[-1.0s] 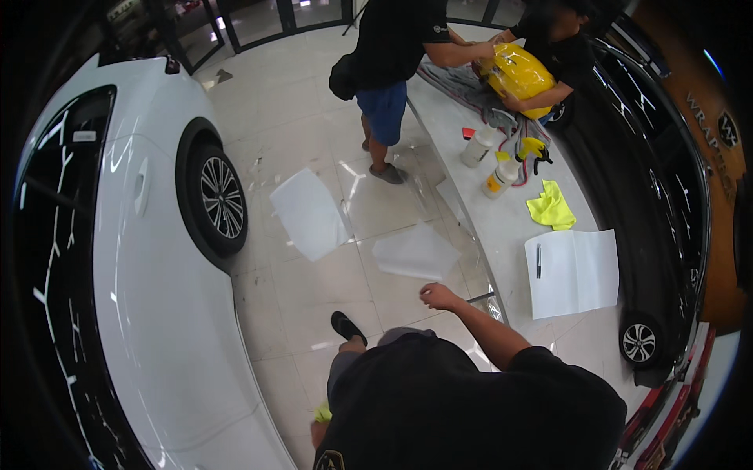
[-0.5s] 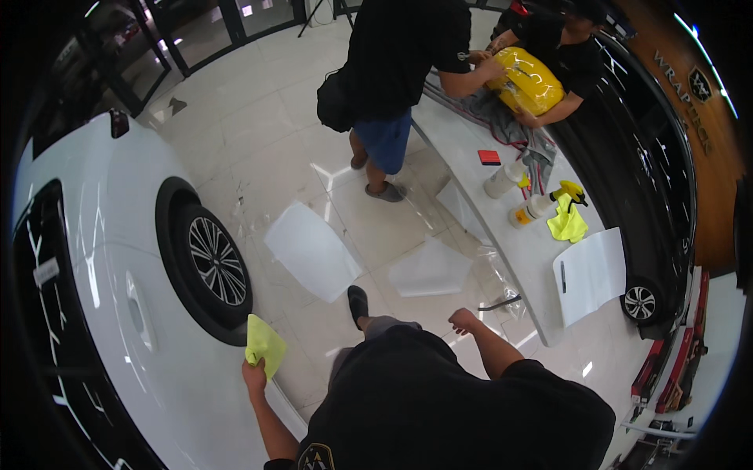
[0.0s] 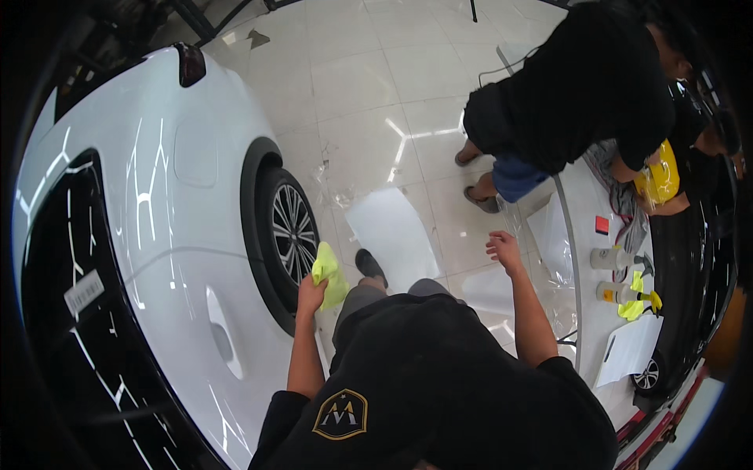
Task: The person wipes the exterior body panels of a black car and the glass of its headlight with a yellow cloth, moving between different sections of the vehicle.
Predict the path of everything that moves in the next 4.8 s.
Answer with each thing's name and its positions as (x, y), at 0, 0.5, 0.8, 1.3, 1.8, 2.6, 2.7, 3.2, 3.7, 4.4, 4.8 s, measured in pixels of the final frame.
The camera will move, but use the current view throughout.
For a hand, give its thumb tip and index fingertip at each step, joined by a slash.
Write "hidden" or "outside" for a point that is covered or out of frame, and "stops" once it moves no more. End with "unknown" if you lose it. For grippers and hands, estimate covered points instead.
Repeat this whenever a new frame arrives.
yellow microfiber cloth: (329, 276) (322, 117) (302, 97) (278, 51) (236, 75) (176, 90) (160, 93) (162, 100) (125, 167) (82, 220) (75, 252)
left hand: (325, 280)/(319, 276) (308, 117)/(306, 118) (296, 93)/(296, 91) (287, 46)/(285, 46) (229, 79)/(228, 83) (179, 94)/(180, 97) (159, 101)/(159, 104) (161, 111)/(166, 113) (129, 165)/(132, 167) (84, 225)/(84, 226) (77, 258)/(76, 260)
right hand: (489, 242)/(486, 239) (443, 241)/(442, 249) (432, 108)/(432, 112) (408, 36)/(408, 40) (357, 26)/(359, 28) (208, 35)/(212, 35) (195, 51)/(199, 51) (118, 108)/(120, 109) (107, 147)/(110, 149) (85, 217)/(88, 220) (77, 249)/(78, 251)

